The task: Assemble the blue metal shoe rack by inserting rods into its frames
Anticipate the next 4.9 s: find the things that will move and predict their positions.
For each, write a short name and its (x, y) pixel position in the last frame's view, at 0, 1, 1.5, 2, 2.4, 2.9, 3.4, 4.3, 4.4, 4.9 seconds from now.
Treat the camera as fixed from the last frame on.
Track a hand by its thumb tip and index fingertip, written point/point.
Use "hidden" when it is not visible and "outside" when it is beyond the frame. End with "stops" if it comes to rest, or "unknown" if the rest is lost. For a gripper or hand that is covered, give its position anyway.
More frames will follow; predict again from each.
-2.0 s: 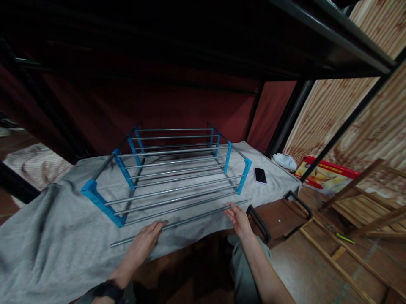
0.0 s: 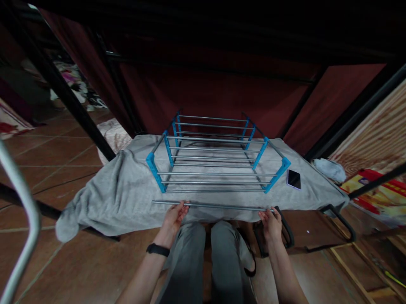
long silver metal rod: (213, 205) (204, 194) (208, 194) (209, 194) (209, 194) (209, 195) (217, 194) (217, 193) stops
left hand: (184, 204)/(183, 203) (180, 204)/(185, 196) (164, 194)/(163, 191) (165, 193)/(164, 193) (165, 193)/(164, 193) (164, 193)/(164, 194) (166, 189)/(164, 194) stops
right hand: (266, 209)/(272, 209) (217, 197)/(212, 192) (209, 192)/(206, 191) (207, 193)/(205, 191) (206, 193)/(204, 192) (206, 193)/(204, 192) (207, 192)/(205, 190) (251, 197)/(248, 190) (262, 198)/(261, 191) (265, 192)/(265, 189)

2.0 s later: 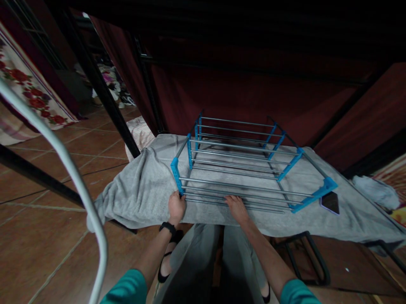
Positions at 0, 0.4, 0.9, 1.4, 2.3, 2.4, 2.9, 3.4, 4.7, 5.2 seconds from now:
long silver metal rod: (228, 203) (229, 204) (228, 204) (237, 205) (238, 205) (239, 203) (241, 203) (241, 203) (253, 228) (243, 229)
right hand: (226, 202)/(224, 199) (226, 203)/(223, 200) (226, 203)/(223, 200) (226, 201)/(224, 199) (277, 215)/(274, 207) (291, 218)/(290, 209) (295, 211)/(293, 208) (296, 213)/(293, 207) (290, 224)/(291, 226) (300, 237)/(304, 242)

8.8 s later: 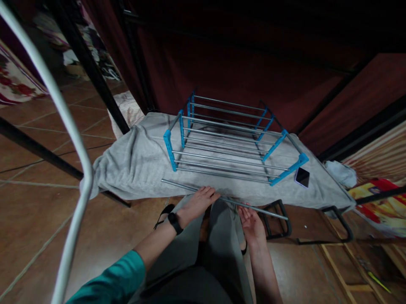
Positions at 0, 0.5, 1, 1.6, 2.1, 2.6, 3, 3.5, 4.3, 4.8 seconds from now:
long silver metal rod: (221, 198) (213, 202) (203, 202) (219, 192) (215, 184) (214, 182) stops
left hand: (212, 201)/(220, 198) (202, 203)/(209, 201) (187, 203)/(193, 200) unknown
right hand: (249, 209)/(248, 206) (239, 211)/(238, 210) (233, 205)/(234, 204) (246, 190)/(247, 191) (253, 184)/(254, 188) stops

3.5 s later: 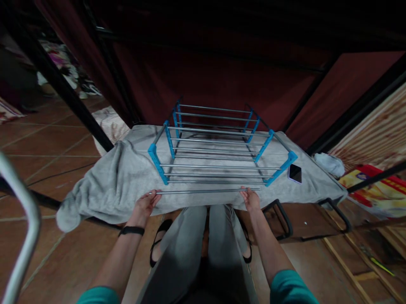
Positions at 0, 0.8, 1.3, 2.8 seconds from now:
left hand: (156, 195)/(155, 192) (162, 189)/(163, 189) (163, 190)/(162, 191) (163, 194)/(163, 189)

